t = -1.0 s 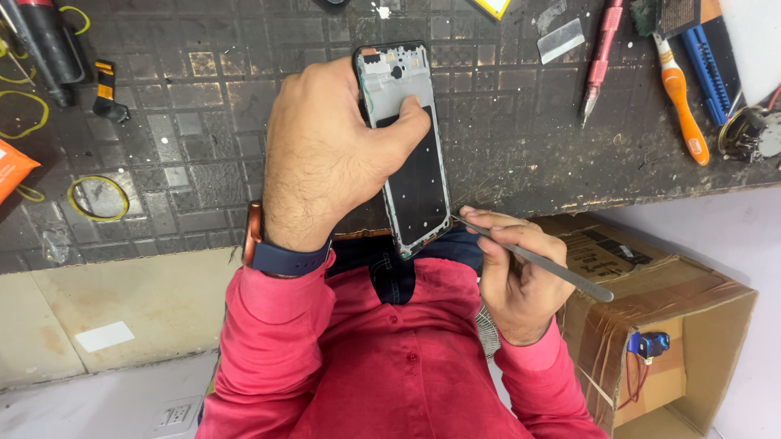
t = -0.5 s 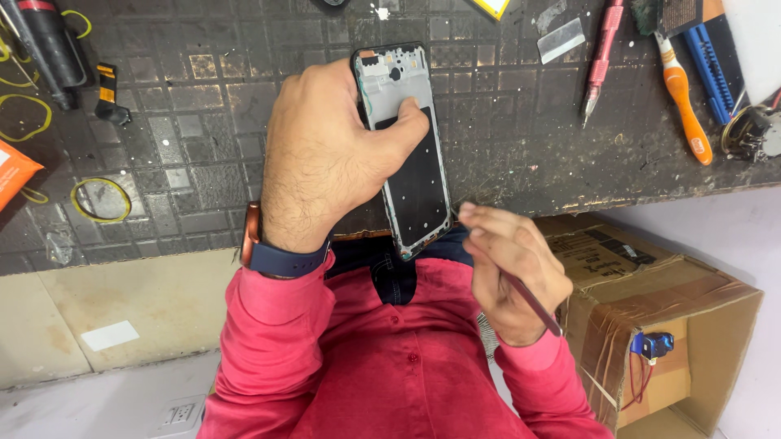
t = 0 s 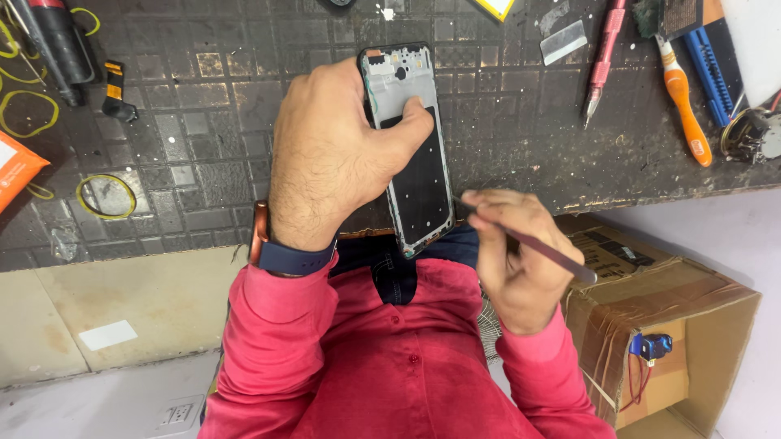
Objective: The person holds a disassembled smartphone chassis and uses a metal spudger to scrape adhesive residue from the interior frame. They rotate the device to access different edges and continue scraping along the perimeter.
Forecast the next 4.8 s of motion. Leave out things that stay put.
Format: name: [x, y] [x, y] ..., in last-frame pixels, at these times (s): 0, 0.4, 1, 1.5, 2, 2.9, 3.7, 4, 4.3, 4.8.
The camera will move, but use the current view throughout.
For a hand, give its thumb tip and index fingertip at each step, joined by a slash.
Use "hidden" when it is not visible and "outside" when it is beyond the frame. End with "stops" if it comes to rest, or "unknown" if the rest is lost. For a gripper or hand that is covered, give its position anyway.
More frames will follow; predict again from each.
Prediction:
metal tweezers (scraping tool): [527, 241] [527, 238] [530, 204] [529, 177] [532, 161] [535, 161] [534, 65] [521, 104] [534, 79] [508, 44]
right hand: [479, 206]/[487, 206] [477, 196]/[485, 200] [472, 171]/[480, 173] [470, 156]/[477, 156] [470, 143]/[474, 143] [460, 142]/[470, 146] [458, 83]/[464, 85] [455, 97]/[463, 102] [457, 86]/[462, 91] [455, 55]/[458, 53]

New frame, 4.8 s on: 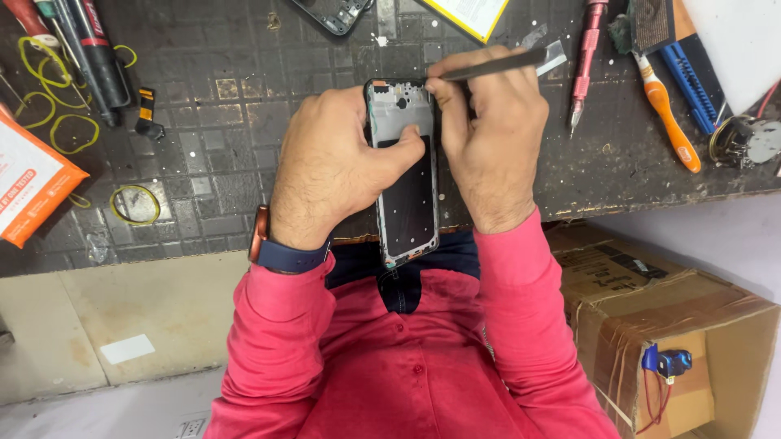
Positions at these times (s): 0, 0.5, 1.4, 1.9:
smartphone chassis: [403, 171] [402, 171] [391, 130] [405, 87]
metal tweezers (scraping tool): [488, 67] [544, 94] [474, 57] [462, 35]
left hand: [415, 128]/[399, 119] [415, 127]/[405, 115] [370, 96]/[386, 78] [349, 89]/[365, 80]
right hand: [442, 78]/[444, 77] [502, 110]/[491, 121] [503, 102]/[508, 83] [389, 194]/[449, 84]

